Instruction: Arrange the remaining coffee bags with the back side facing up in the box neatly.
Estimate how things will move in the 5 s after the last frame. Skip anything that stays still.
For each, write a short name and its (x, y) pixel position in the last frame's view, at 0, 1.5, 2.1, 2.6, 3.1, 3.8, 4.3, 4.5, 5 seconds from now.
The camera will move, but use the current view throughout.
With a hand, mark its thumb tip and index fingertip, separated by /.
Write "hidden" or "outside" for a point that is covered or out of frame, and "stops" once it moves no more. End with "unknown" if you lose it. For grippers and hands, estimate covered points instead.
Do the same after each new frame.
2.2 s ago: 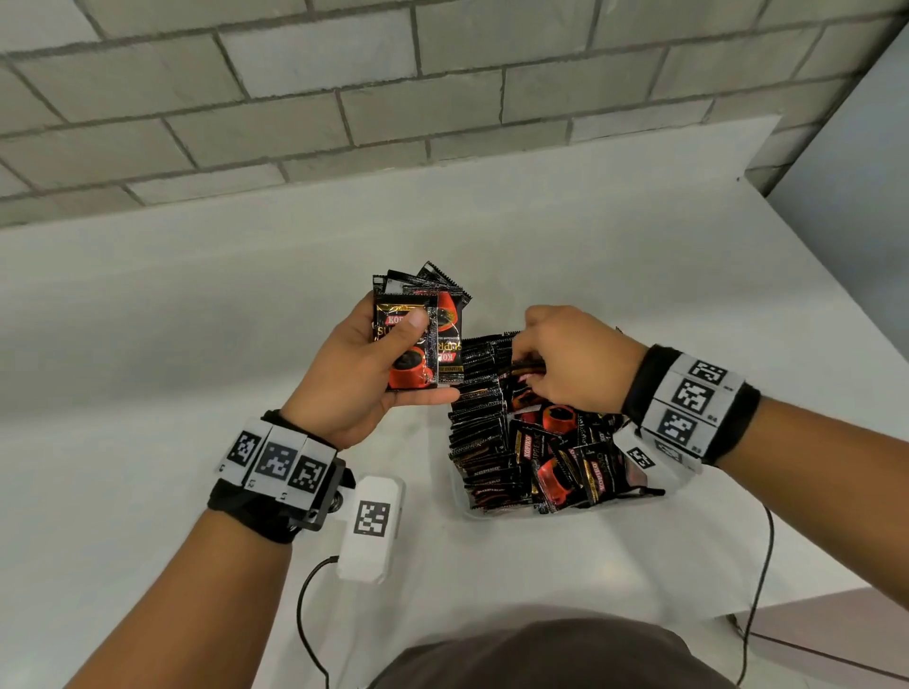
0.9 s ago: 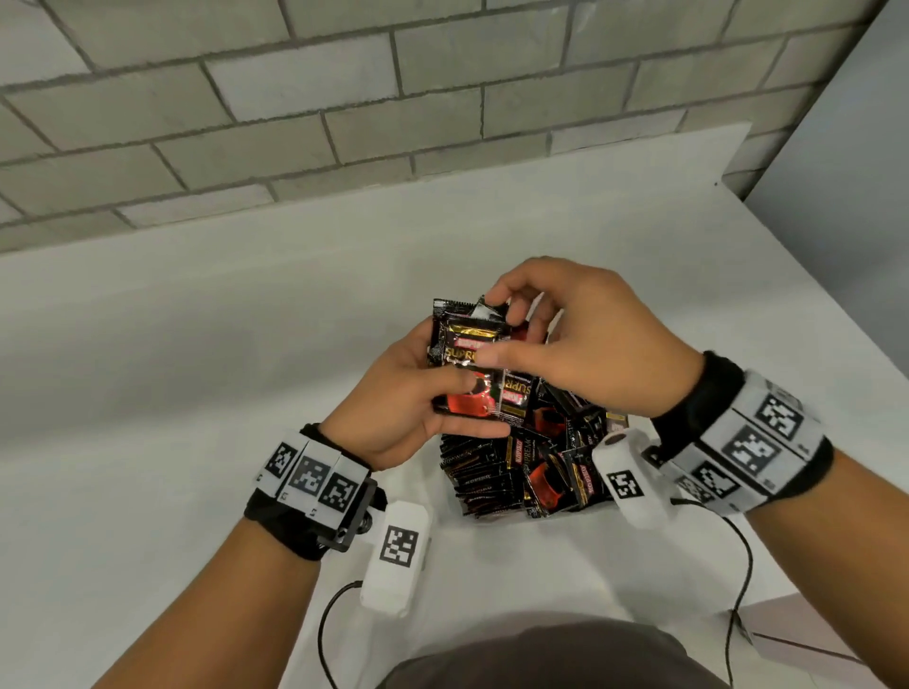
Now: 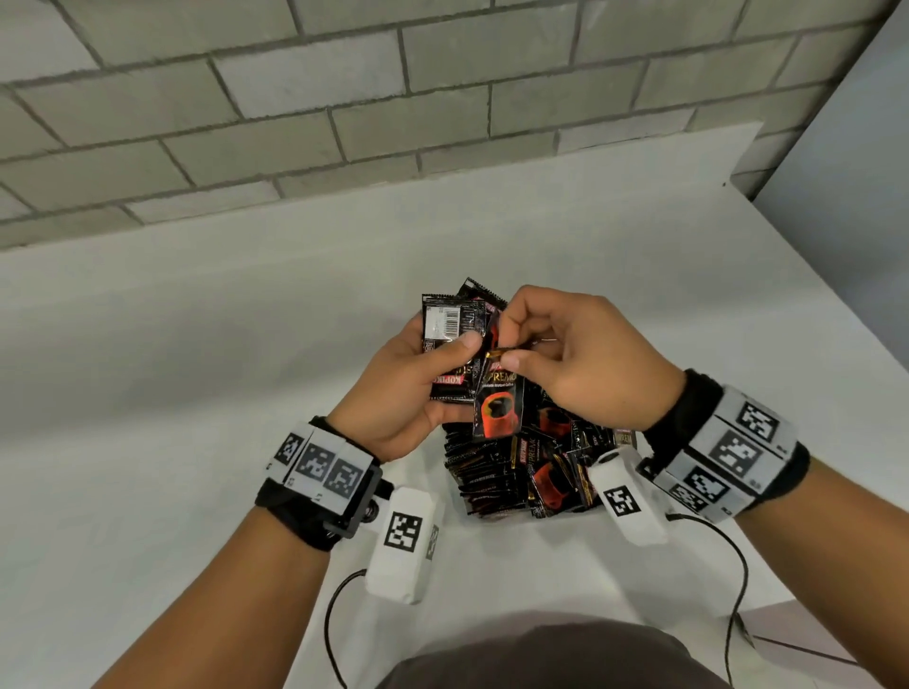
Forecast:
small stack of black coffee sachets: (457, 338) (414, 333) (431, 337) (420, 332) (410, 333) (441, 337) (444, 333) (448, 330) (464, 321)
black and red coffee sachet: hidden (441, 364) (456, 368) (518, 305) hidden hidden hidden hidden hidden
black and red coffee sachet: (449, 341) (390, 338) (407, 342) (412, 343) (405, 349) (459, 348) (509, 327) (510, 331) (506, 337)
left hand: (476, 338)/(482, 318) (429, 348)/(433, 327) (448, 349)/(448, 326) (444, 341)/(445, 326) (398, 362)/(427, 329) (454, 369)/(450, 325) (453, 346)/(464, 320) (468, 366)/(469, 323) (478, 347)/(492, 315)
right hand: (505, 360)/(504, 346) (516, 404)/(530, 400) (509, 334)/(517, 340) (542, 325)/(541, 302) (523, 393)/(527, 383) (509, 334)/(502, 311) (525, 309)/(524, 298) (525, 311)/(529, 307) (534, 379)/(506, 358)

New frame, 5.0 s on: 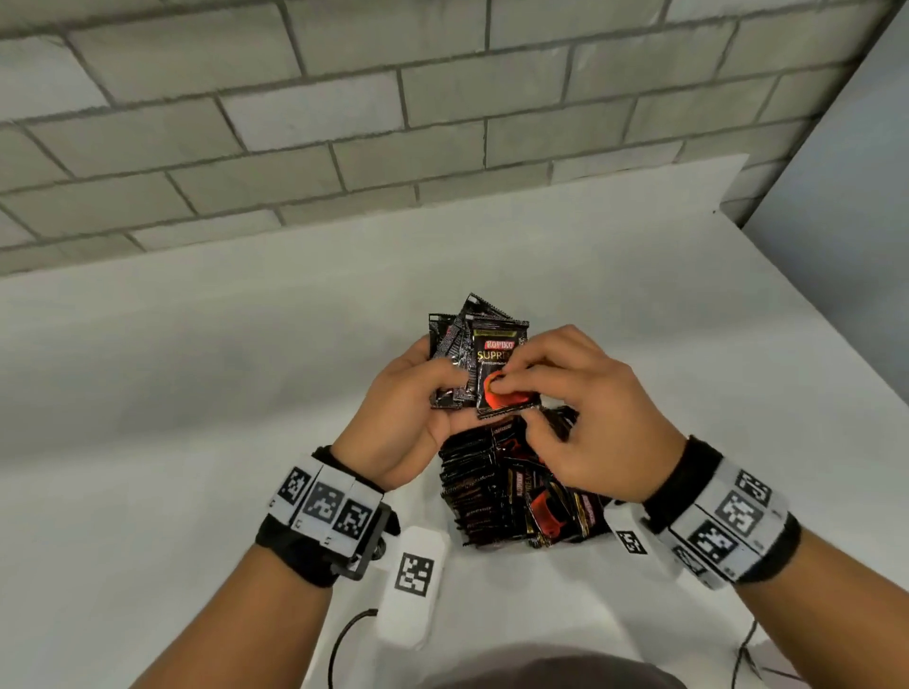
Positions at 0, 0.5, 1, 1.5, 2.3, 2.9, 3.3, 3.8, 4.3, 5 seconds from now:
small stack of black coffee sachets: (460, 351) (481, 378) (420, 388) (431, 391) (432, 386) (438, 386) (441, 384) (461, 380) (411, 385) (413, 388)
black and red coffee sachet: (501, 367) (534, 409) (545, 397) hidden hidden hidden hidden hidden hidden hidden
black and red coffee sachet: (457, 355) (480, 386) (434, 395) (439, 398) (442, 395) (456, 398) (518, 372) (512, 416) (541, 399) hidden
black and red coffee sachet: hidden hidden hidden hidden hidden hidden (451, 379) (472, 370) (419, 383) (422, 386)
left hand: (473, 377)/(488, 344) (505, 418)/(497, 367) (419, 416)/(427, 382) (427, 422)/(432, 384) (426, 414)/(429, 378) (440, 416)/(439, 375) (443, 400)/(456, 376) (482, 407)/(481, 373) (419, 389)/(421, 377) (421, 395)/(420, 380)
right hand: (529, 409)/(501, 387) (541, 410)/(553, 342) (543, 410)/(531, 402) (521, 443)/(529, 413) (519, 431)/(518, 431) (522, 385)/(502, 373) (527, 356)/(524, 341) (526, 417)/(520, 385) (549, 373)/(542, 367) (504, 443)/(519, 425)

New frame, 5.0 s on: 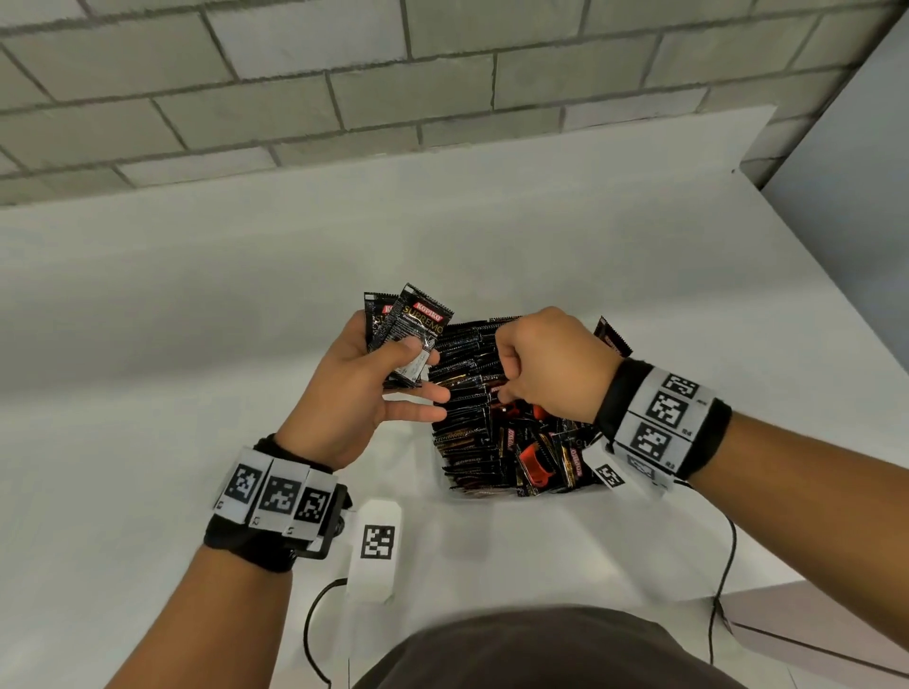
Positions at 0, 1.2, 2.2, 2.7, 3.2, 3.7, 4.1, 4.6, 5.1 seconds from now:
small stack of black coffee sachets: (406, 334) (443, 341) (489, 339) (525, 373) (505, 382) hidden hidden hidden hidden
black and red coffee sachet: (415, 332) (509, 362) (492, 336) (525, 373) (505, 382) hidden hidden hidden hidden
left hand: (414, 341)/(413, 326) (403, 335)/(455, 313) (463, 353)/(452, 341) (499, 504)/(505, 442) (490, 471)/(510, 400) (489, 464)/(501, 386) (482, 463)/(499, 385) (478, 462)/(500, 389) (494, 491)/(500, 435)
right hand: (497, 394)/(512, 376) (539, 301)/(522, 312) (505, 335)/(497, 304) (516, 383)/(516, 381) (504, 387)/(500, 372) (519, 436)/(517, 440) (538, 461)/(513, 445) (544, 450)/(521, 433) (518, 409)/(537, 380)

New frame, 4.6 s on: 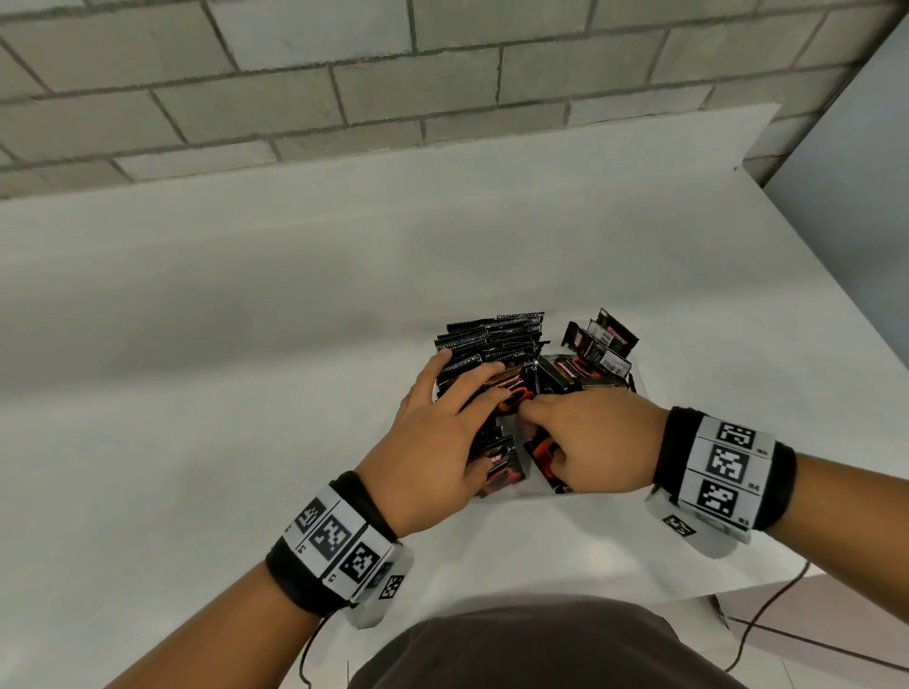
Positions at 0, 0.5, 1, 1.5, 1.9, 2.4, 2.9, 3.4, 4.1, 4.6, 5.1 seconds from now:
thick bunch of black and red coffee sachets: hidden hidden hidden hidden hidden hidden hidden (568, 454) (559, 457) (550, 448) (558, 357)
left hand: (485, 460)/(508, 387) (503, 489)/(509, 434) (485, 474)/(501, 438) (466, 477)/(454, 435) (451, 466)/(463, 424) (508, 464)/(528, 391) (493, 458)/(508, 413) (494, 459)/(509, 414) (499, 460)/(511, 415) (494, 461)/(510, 418) (492, 464)/(515, 420)
right hand: (552, 448)/(528, 431) (526, 407)/(546, 378) (526, 405)/(534, 386) (505, 463)/(509, 449) (501, 484)/(508, 449) (583, 470)/(527, 424) (592, 477)/(550, 422) (596, 477)/(554, 437) (579, 467)/(539, 449) (557, 458)/(506, 442) (559, 389)/(537, 338)

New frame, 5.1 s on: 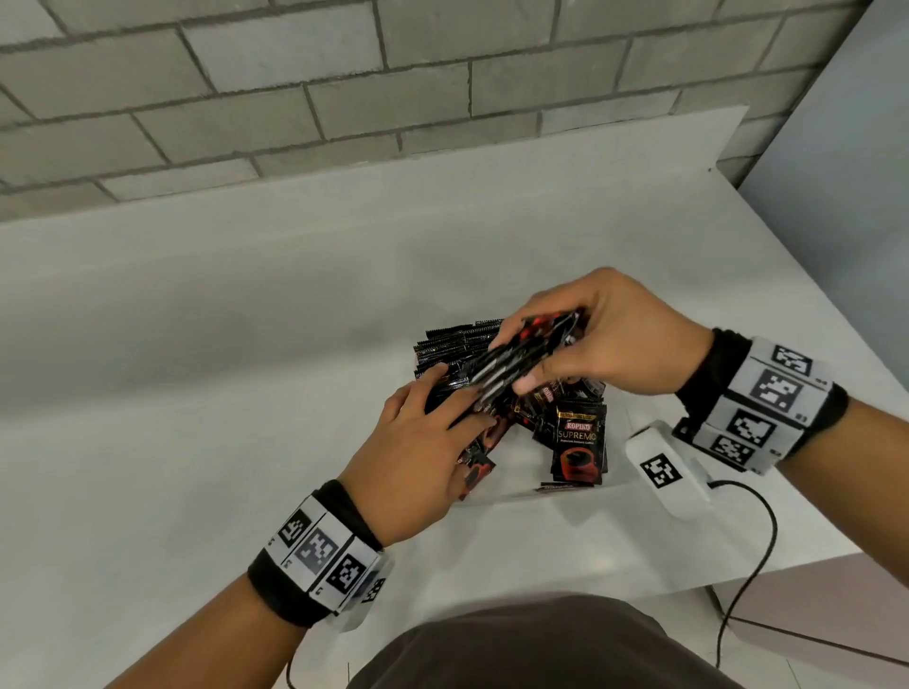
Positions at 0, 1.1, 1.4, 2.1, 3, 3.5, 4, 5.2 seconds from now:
thick bunch of black and red coffee sachets: (520, 358) (465, 369) (466, 378) (381, 377) (382, 382) (422, 372) (437, 396) (392, 384)
few black and red coffee sachets: hidden hidden hidden (557, 400) (545, 389) (490, 332) (451, 364) (384, 351)
left hand: (468, 466)/(491, 422) (481, 407)/(446, 274) (482, 384)/(468, 317) (395, 380)/(383, 337) (404, 389)/(387, 342) (441, 378)/(423, 331) (439, 347)/(464, 348) (403, 365)/(396, 335)
right hand: (522, 389)/(500, 341) (450, 361)/(461, 340) (445, 353)/(458, 345) (555, 416)/(525, 392) (553, 383)/(533, 390) (509, 297)/(499, 289) (443, 339)/(429, 319) (574, 254)/(567, 247)

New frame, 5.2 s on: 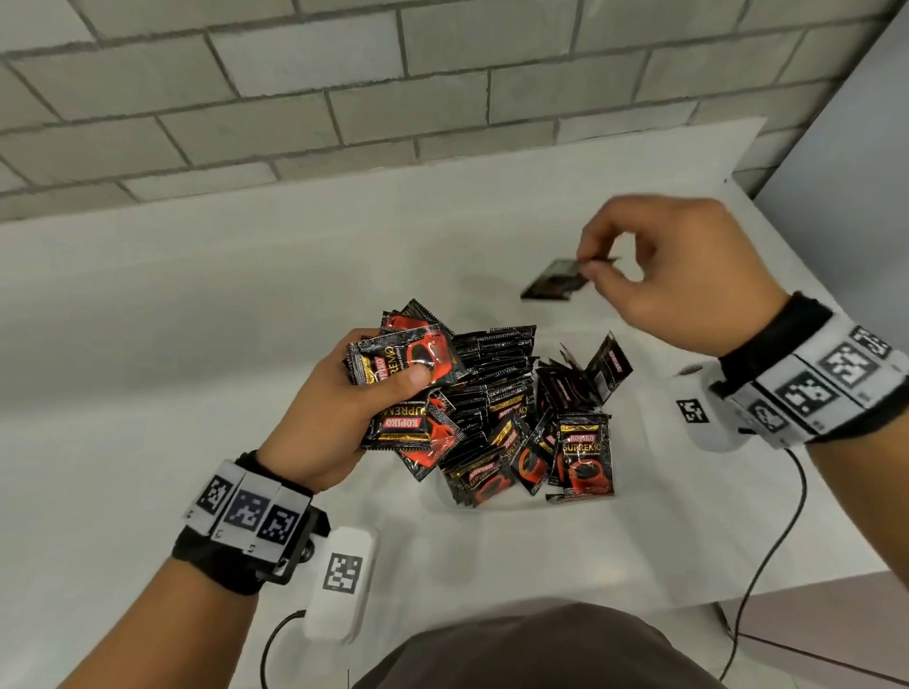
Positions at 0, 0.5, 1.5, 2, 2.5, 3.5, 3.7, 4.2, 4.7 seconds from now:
thick bunch of black and red coffee sachets: (408, 389) (423, 364) (351, 387) (353, 390) (358, 399) (361, 393) (364, 393) (360, 398) (357, 402)
black and red coffee sachet: (557, 280) (439, 344) (363, 379) (366, 380) (366, 392) (374, 383) (375, 385) (371, 389) (368, 393)
black and red coffee sachet: (534, 459) (534, 459) (534, 459) (534, 459) (514, 459) (499, 474) (482, 485) (492, 481) (471, 486)
left hand: (420, 371)/(412, 340) (430, 339)/(441, 323) (368, 386)/(354, 342) (373, 392)/(357, 344) (375, 401)/(357, 352) (382, 394)/(365, 347) (385, 396)/(366, 349) (383, 398)/(364, 350) (378, 403)/(360, 352)
right hand: (594, 264)/(588, 257) (482, 378)/(470, 378) (455, 468)/(467, 444) (502, 406)/(515, 410) (515, 434)/(508, 437) (520, 458)/(525, 457) (493, 470)/(497, 451) (484, 479)/(474, 432) (478, 476)/(463, 439)

